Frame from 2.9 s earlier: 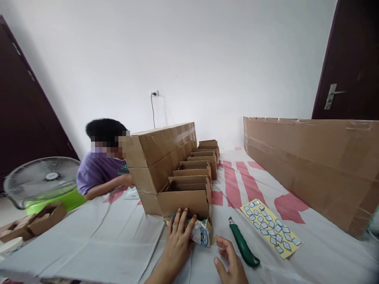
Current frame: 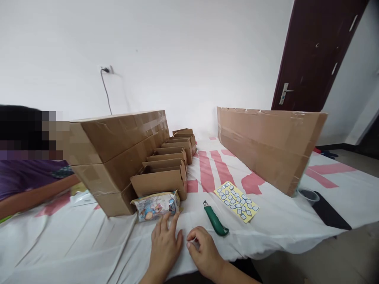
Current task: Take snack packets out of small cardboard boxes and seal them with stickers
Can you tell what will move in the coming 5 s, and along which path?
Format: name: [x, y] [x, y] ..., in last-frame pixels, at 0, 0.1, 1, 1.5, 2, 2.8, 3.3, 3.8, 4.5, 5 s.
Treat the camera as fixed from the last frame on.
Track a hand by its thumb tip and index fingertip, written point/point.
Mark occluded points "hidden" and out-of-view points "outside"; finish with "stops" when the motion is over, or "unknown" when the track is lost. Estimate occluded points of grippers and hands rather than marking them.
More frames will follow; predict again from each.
yellow sticker sheet: [236, 201] [236, 201] [236, 201] [236, 201] [236, 201] [237, 201] [235, 202] [235, 202] [240, 197] [217, 247]
left hand: [175, 229]/[177, 214] [176, 232]/[176, 222] [178, 232]/[178, 230] [178, 232]/[177, 230] [178, 232]/[177, 230] [177, 232]/[178, 231] [177, 233]/[178, 231] [177, 232]/[178, 231] [178, 233]/[180, 232] [197, 236]/[191, 230]
right hand: [191, 244]/[187, 243] [191, 246]/[187, 243] [247, 220]/[245, 223] [245, 205]/[239, 205] [245, 208]/[240, 206] [241, 193]/[243, 191] [233, 192]/[233, 187] [235, 185]/[236, 185] [238, 190]/[236, 187] [218, 224]/[216, 215]

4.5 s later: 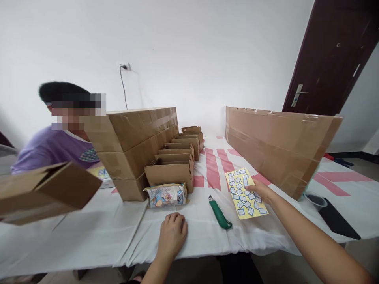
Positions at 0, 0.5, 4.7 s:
yellow sticker sheet: [246, 193] [225, 229] hidden
left hand: [184, 222]/[186, 221] [203, 225]/[197, 220] unknown
right hand: [243, 188]/[241, 186] [223, 216]/[221, 209] [185, 242]/[189, 230]

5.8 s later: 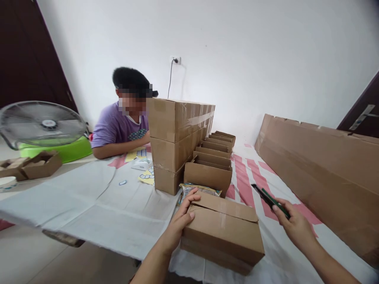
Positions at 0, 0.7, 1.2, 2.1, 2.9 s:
green utility knife: [271, 202] [245, 215] [292, 221] [271, 233] [291, 254]
right hand: [273, 208]/[270, 203] [250, 218]/[239, 215] [291, 218]/[284, 210] [272, 236]/[266, 224] [244, 216]/[237, 210]

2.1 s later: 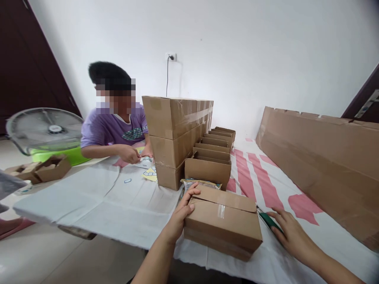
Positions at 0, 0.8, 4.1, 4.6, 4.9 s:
green utility knife: [271, 222] [283, 235] stops
small cardboard box: [222, 222] [222, 221] hidden [210, 219] [210, 214]
right hand: [272, 225]/[267, 215] [242, 206]/[236, 201] [226, 231]/[223, 229] unknown

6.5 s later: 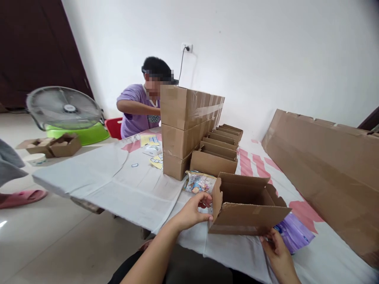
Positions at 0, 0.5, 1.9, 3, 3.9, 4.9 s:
small cardboard box: [246, 206] [249, 207] [223, 187] [220, 181] [222, 181] [207, 169]
purple packet: [294, 232] [294, 232] [294, 232] [294, 232] [294, 232] [289, 221]
left hand: [215, 219]/[212, 203] [204, 209]/[204, 196] [195, 197]/[192, 181] [191, 191]/[187, 184] [203, 201]/[203, 202] [215, 206]/[214, 206]
right hand: [260, 235]/[262, 227] [258, 238]/[259, 229] [233, 217]/[233, 211] [228, 223]/[230, 203] [248, 229]/[248, 214] [294, 227]/[294, 212]

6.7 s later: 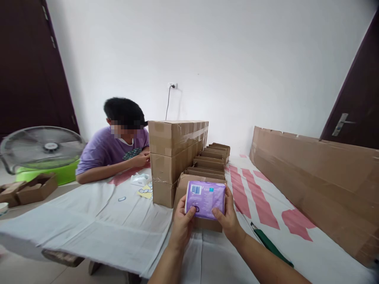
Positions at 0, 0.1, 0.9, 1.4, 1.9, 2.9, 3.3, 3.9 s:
purple packet: [205, 200] [207, 205] [200, 238] [201, 232] [203, 224] [199, 212] stops
left hand: [194, 207]/[191, 195] [193, 210]/[191, 196] [195, 242]/[192, 224] [198, 227]/[194, 220] [195, 218]/[190, 203] [189, 220]/[196, 202] [192, 219]/[193, 211] [196, 227]/[196, 218]
right hand: [214, 208]/[224, 185] [213, 214]/[225, 189] [207, 254]/[219, 222] [210, 246]/[220, 220] [214, 244]/[218, 223] [214, 249]/[212, 237] [214, 251]/[210, 241] [213, 255]/[208, 244]

